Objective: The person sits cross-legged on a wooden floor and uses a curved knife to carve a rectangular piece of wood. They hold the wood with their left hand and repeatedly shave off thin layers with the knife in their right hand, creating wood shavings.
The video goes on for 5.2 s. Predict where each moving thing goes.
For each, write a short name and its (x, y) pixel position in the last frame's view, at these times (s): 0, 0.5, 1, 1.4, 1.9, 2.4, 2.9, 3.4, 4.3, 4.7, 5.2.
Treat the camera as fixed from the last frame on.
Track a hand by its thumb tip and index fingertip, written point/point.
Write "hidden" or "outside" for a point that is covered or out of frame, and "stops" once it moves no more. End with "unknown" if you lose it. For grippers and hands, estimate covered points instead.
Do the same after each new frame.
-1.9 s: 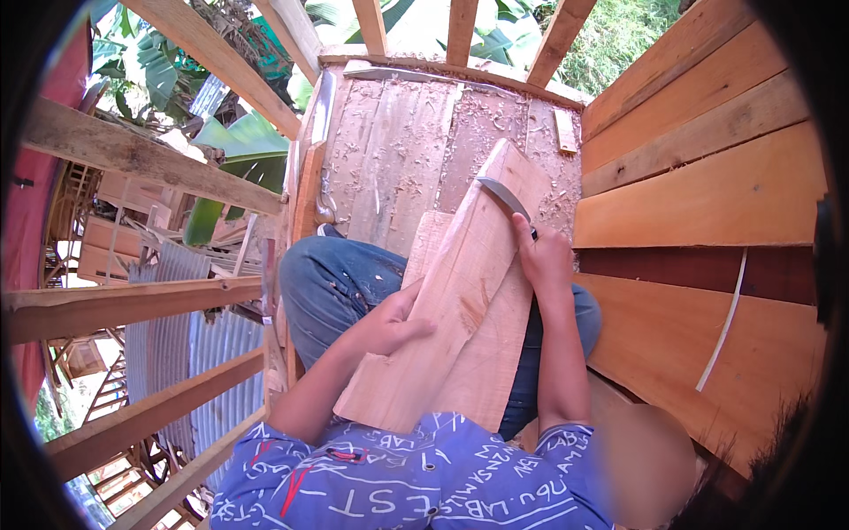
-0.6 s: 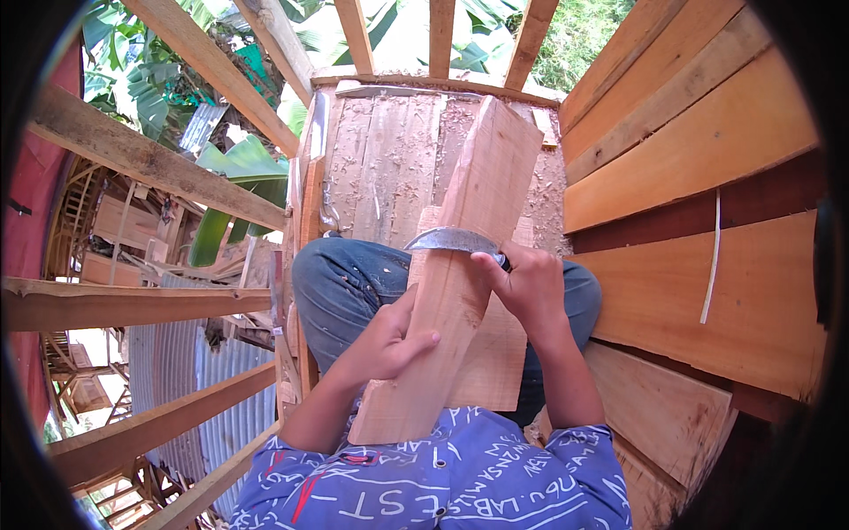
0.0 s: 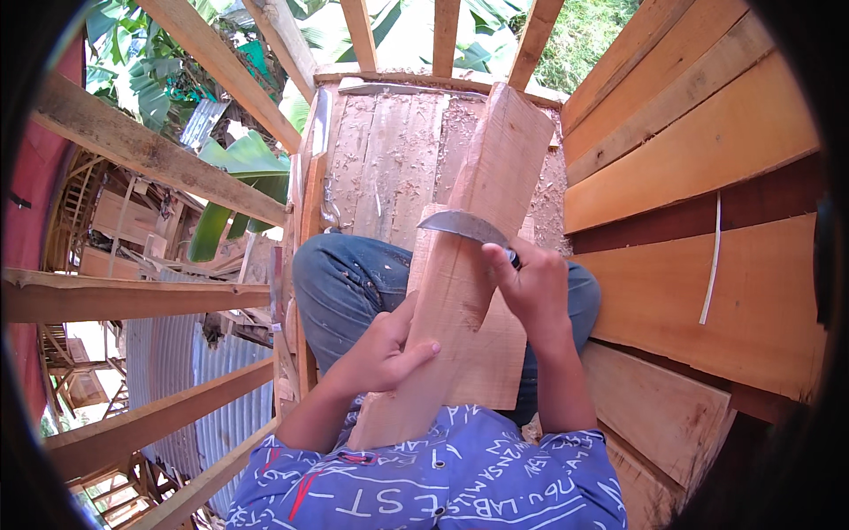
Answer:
curved knife with dark handle: (480, 232) (535, 232) (539, 274) (517, 314) (501, 320) (507, 315) (497, 318) (581, 274) (506, 291) (475, 304) (514, 291)
long notched wooden plank: (460, 265) (447, 257) (462, 290) (460, 288) (455, 287) (457, 286) (458, 283) stops
left hand: (436, 344)/(439, 294) (425, 324)/(429, 273) (448, 343)/(461, 297) (440, 352)/(428, 284) (442, 357)/(413, 286) (443, 358)/(414, 286) (440, 357)/(409, 284) (437, 354)/(403, 280) (428, 353)/(406, 286) (414, 338)/(404, 295) (394, 327)/(400, 297)
right hand: (481, 246)/(509, 265) (522, 252)/(514, 289) (533, 289)/(535, 322) (516, 325)/(536, 347) (499, 331)/(534, 342) (508, 325)/(544, 341) (500, 329)/(534, 344) (572, 288)/(592, 318) (503, 322)/(513, 320) (499, 333)/(497, 323) (519, 325)/(522, 313)

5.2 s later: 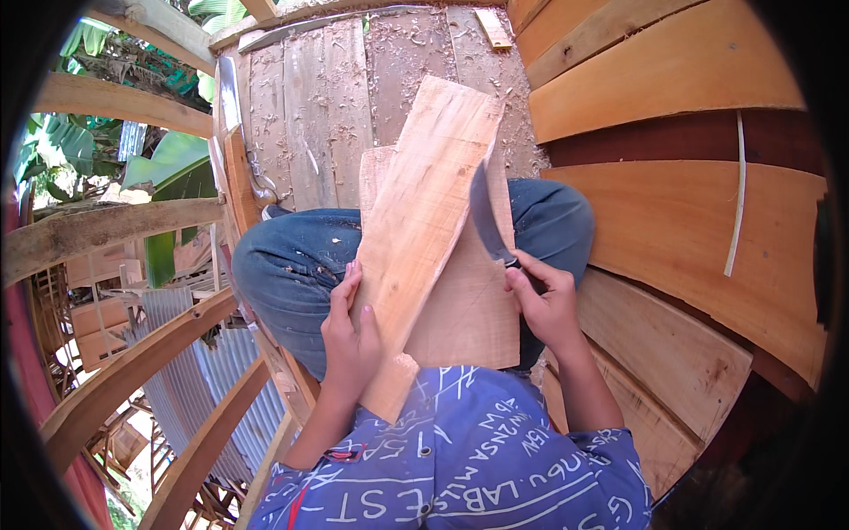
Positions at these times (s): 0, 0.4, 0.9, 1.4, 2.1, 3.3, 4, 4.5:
curved knife with dark handle: (491, 233) (486, 245) (481, 256) (462, 270) (466, 250) (462, 238) (458, 241) (487, 257)
left hand: (363, 308)/(359, 274) (359, 310)/(357, 274) (348, 310)/(343, 280) (346, 307)/(342, 281) (343, 304)/(342, 282) (376, 305)/(338, 275) (383, 297)/(353, 265) (361, 300)/(351, 264)
right hand: (506, 274)/(506, 256) (500, 288)/(502, 267) (501, 294)/(499, 273) (485, 305)/(485, 281) (491, 287)/(491, 264) (479, 276)/(472, 259) (479, 288)/(471, 273) (504, 300)/(497, 274)

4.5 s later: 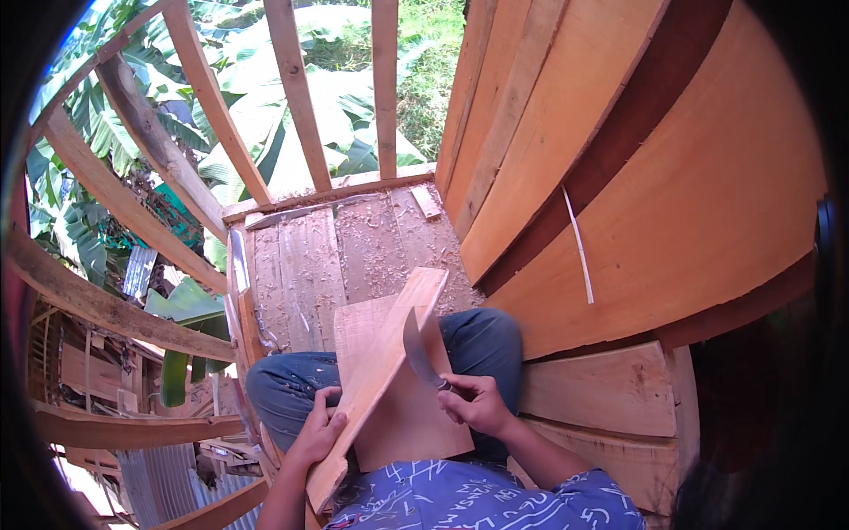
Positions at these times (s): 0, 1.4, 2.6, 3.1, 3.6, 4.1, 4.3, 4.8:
curved knife with dark handle: (423, 366) (394, 472) (590, 390) (420, 419) (437, 406) (415, 434) (440, 412) (427, 424)
long notched wooden plank: (379, 375) (396, 394) (391, 387) (391, 382) (392, 378) (392, 391) stops
left hand: (343, 415)/(335, 392) (336, 425)/(331, 413) (334, 427)/(333, 421) (339, 422)/(336, 418) stops
right hand: (442, 393)/(435, 377) (430, 471)/(421, 463) (566, 406)/(552, 393) (437, 435)/(432, 427) stops

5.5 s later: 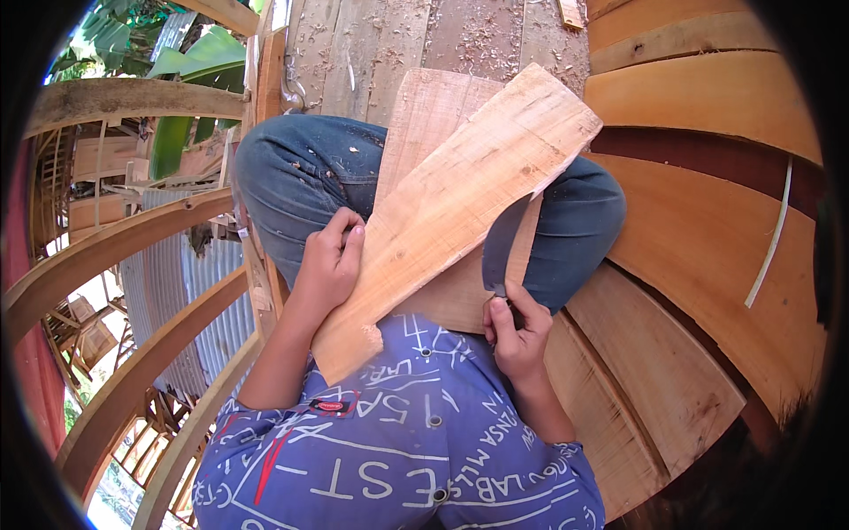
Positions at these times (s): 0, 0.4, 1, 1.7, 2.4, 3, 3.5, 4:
curved knife with dark handle: (495, 265) (453, 279) (514, 256) (512, 242) (497, 238) (609, 192) (526, 205) (494, 230)
long notched wooden plank: (446, 212) (447, 209) (442, 212) (443, 196) (445, 159) (464, 165) (446, 156) (456, 160)
left hand: (358, 226)/(358, 229) (358, 226)/(357, 229) (355, 226)/(356, 230) (354, 224)/(349, 235) (338, 217)/(346, 216) (351, 226)/(363, 226) (345, 213)/(357, 214) (348, 218)/(360, 226)
right hand: (482, 306)/(480, 284) (470, 314)/(465, 291) (487, 305)/(484, 284) (510, 276)/(520, 259) (500, 257)/(520, 253) (595, 207)/(598, 240) (517, 220)/(561, 239) (505, 237)/(549, 254)

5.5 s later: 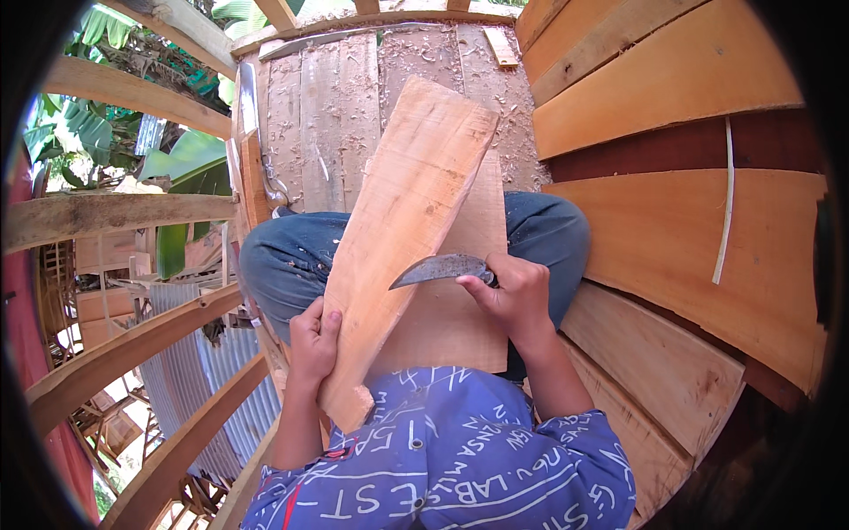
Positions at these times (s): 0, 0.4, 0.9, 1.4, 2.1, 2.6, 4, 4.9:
curved knife with dark handle: (452, 268) (474, 255) (440, 283) (521, 231) (460, 274) (460, 282) (437, 292) (522, 185)
long notched wooden plank: (399, 238) (405, 240) (403, 240) (416, 245) (404, 239) (416, 237) (407, 236) (396, 234)
left hand: (337, 307)/(342, 306) (340, 309)/(344, 306) (345, 312)/(345, 307) (350, 319)/(347, 307) (351, 314)/(350, 297) (361, 317)/(364, 301) (355, 321)/(356, 300) (356, 320)/(358, 295)
right hand: (450, 283)/(494, 285) (469, 272)/(509, 282) (444, 292)/(488, 293) (505, 253)/(534, 271) (466, 280)/(508, 285) (455, 294)/(503, 284) (442, 297)/(480, 289) (503, 218)/(525, 236)

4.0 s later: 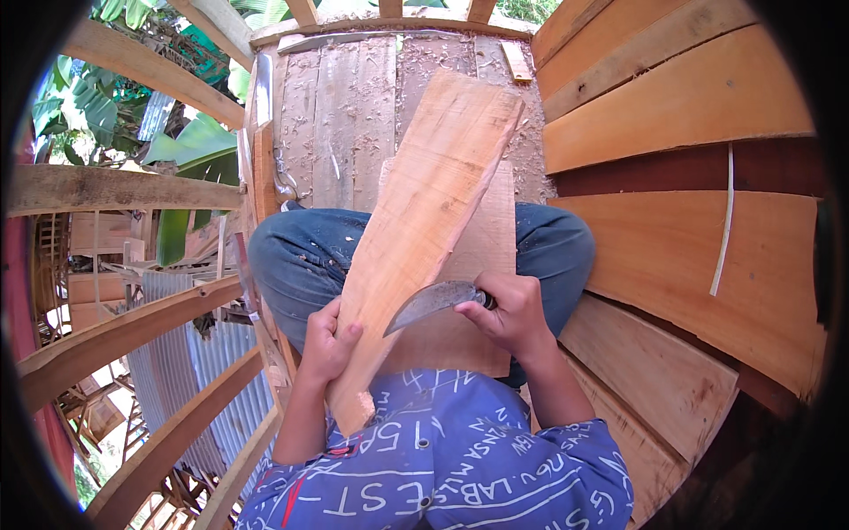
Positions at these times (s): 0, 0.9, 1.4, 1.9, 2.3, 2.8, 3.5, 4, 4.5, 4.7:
curved knife with dark handle: (447, 294) (533, 196) (540, 196) (470, 287) (512, 274) (552, 252) (523, 251) (484, 276) (500, 237) (508, 228)
long notched wooden plank: (418, 238) (407, 236) (407, 241) (435, 246) (482, 259) (474, 253) (468, 247) (467, 244) (459, 245) (456, 247)
left hand: (362, 319)/(362, 299) (363, 319)/(364, 294) (360, 316)/(362, 295) (375, 325)/(368, 301) (430, 355)/(420, 290) (426, 330)/(451, 280) (428, 330)/(427, 295) (427, 329)/(417, 301) (420, 329)/(406, 304) (418, 328)/(404, 305)
right hand: (453, 299)/(489, 293) (514, 226)/(533, 245) (521, 221)/(535, 242) (441, 296)/(450, 260) (482, 287)/(486, 263) (534, 272)/(525, 288) (517, 271)/(542, 289) (504, 272)/(531, 289) (498, 256)/(521, 272) (500, 248)/(527, 265)

